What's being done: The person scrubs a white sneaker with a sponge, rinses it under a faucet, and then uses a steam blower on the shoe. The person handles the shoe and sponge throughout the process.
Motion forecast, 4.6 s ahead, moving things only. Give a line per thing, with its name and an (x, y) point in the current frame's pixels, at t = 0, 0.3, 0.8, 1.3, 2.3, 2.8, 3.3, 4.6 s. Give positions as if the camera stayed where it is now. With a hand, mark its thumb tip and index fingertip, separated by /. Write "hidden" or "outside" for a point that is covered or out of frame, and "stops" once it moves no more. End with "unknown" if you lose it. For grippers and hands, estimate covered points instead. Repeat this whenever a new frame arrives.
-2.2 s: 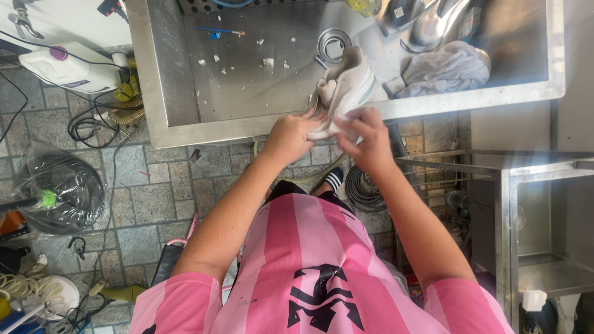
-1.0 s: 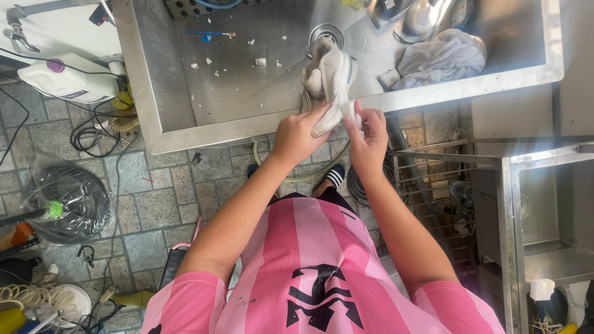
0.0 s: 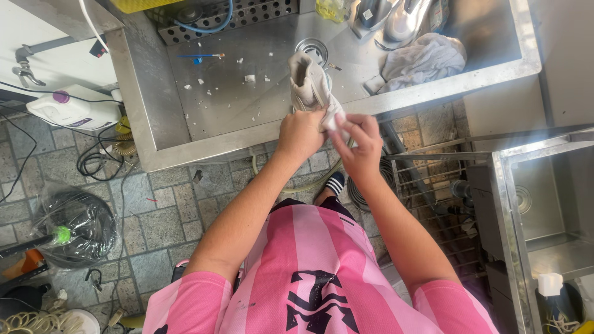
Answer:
white sneaker: (313, 90) (313, 88) (320, 87) (313, 84) (312, 83) (309, 82) (309, 81) (296, 92)
small white sponge: (333, 121) (340, 115) (344, 117) (346, 118) (329, 110) (346, 101) (344, 100) (355, 119)
left hand: (327, 127)/(330, 112) (330, 128)/(330, 117) (336, 131)/(333, 105) (325, 123)/(330, 100) (327, 112)/(326, 103) (324, 113)/(322, 107) (325, 115)/(321, 108) (314, 146)/(325, 112)
right hand: (329, 134)/(337, 119) (338, 125)/(345, 114) (343, 127)/(349, 115) (341, 128)/(350, 119) (327, 117)/(336, 112) (336, 107)/(343, 108) (340, 104)/(345, 104) (331, 132)/(344, 108)

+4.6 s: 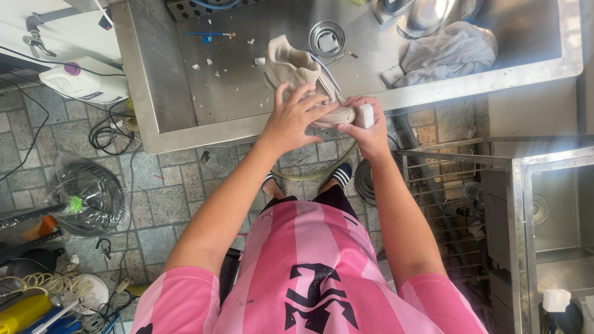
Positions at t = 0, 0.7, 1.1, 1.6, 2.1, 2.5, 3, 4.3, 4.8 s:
white sneaker: (304, 82) (279, 103) (277, 108) (278, 109) (277, 111) (278, 109) stops
small white sponge: (365, 115) (355, 108) (346, 103) (346, 104) (330, 110) (347, 109) (340, 111) (347, 101) (359, 111)
left hand: (319, 141)/(333, 107) (321, 120)/(322, 91) (322, 123)/(318, 94) (322, 121)/(317, 93) (322, 122)/(318, 97) (323, 122)/(316, 99) (322, 121)/(316, 96) (324, 120)/(316, 96) (324, 117)/(317, 85)
right hand: (339, 127)/(355, 103) (357, 111)/(349, 92) (343, 108)/(351, 100) (346, 110)/(351, 100) (334, 117)/(339, 104) (343, 114)/(351, 111) (340, 115)/(346, 112) (346, 107)/(351, 101) (374, 113)/(376, 97)

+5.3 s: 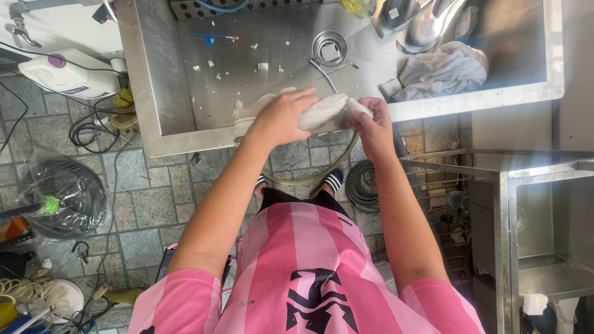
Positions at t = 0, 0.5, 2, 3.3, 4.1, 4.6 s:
white sneaker: (292, 114) (289, 117) (296, 119) (300, 115) (311, 111) (315, 110)
small white sponge: (359, 109) (352, 104) (343, 116) (355, 96) (323, 122) (303, 137)
left hand: (311, 135)/(321, 97) (310, 136)/(311, 103) (323, 137)/(319, 107) (280, 150)/(266, 110) (294, 150)/(280, 114) (295, 147)/(281, 114)
right hand: (358, 111)/(363, 102) (346, 111)/(354, 108) (343, 126)/(343, 113) (353, 102)/(360, 91) (315, 129)/(318, 118) (297, 145)/(300, 139)

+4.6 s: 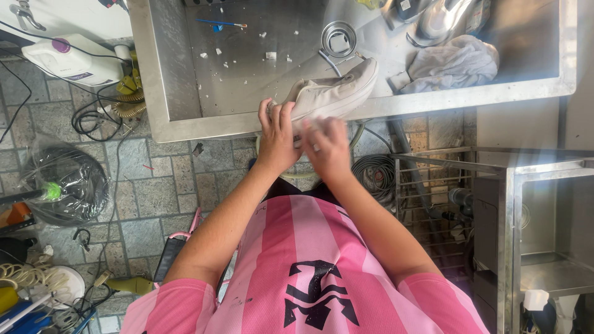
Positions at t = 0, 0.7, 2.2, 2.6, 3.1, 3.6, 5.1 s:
white sneaker: (325, 98) (325, 97) (320, 99) (337, 90) (345, 88) stops
small white sponge: (313, 125) (338, 112) (323, 117) (344, 111) (348, 122) (343, 132) (383, 123)
left hand: (303, 136)/(291, 101) (300, 142)/(289, 99) (299, 147)/(276, 96) (323, 133)/(315, 81) (333, 130)/(335, 86) (334, 129)/(341, 87) (383, 92)/(371, 88)
right hand: (307, 133)/(309, 126) (334, 124)/(335, 113) (323, 128)/(321, 112) (340, 117)/(347, 107) (345, 129)/(351, 119) (340, 140)/(346, 129) (380, 135)/(385, 126)

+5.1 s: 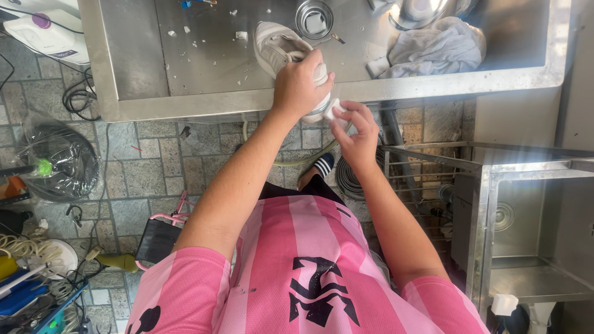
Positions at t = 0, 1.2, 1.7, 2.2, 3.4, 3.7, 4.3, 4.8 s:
white sneaker: (291, 65) (286, 65) (287, 66) (276, 98) (280, 89) stops
small white sponge: (335, 109) (332, 113) (332, 114) (353, 99) (332, 112) (347, 98) (358, 99) (365, 102)
left hand: (333, 75)/(319, 70) (340, 66)/(329, 57) (342, 64)/(330, 52) (349, 87)/(337, 40) (332, 98)/(315, 82) (331, 94)/(311, 79) stops
right hand: (332, 122)/(337, 113) (323, 117)/(329, 115) (327, 123)/(334, 120) (349, 104)/(352, 98) (324, 122)/(329, 113) (339, 109)/(344, 102) (354, 102)/(363, 97) (377, 101)/(379, 81)

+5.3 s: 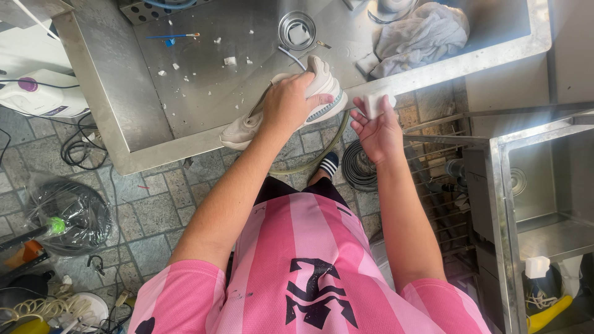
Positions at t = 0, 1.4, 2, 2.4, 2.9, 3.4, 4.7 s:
white sneaker: (282, 105) (281, 102) (281, 104) (283, 104) (284, 106) (286, 99) (278, 91)
small white sponge: (378, 104) (353, 98) (340, 111) (342, 108) (349, 111) (344, 93) (319, 87)
left hand: (334, 100)/(312, 91) (333, 97)/(310, 90) (333, 98)/(313, 83) (335, 99)/(314, 87) (336, 102)/(314, 91) (324, 81)/(309, 74) (264, 138)/(253, 102)
right hand: (386, 97)/(365, 93) (347, 106)/(355, 92) (341, 117)/(340, 104) (343, 121)/(341, 108) (345, 121)/(349, 109) (336, 104)/(343, 89) (315, 97)/(319, 84)

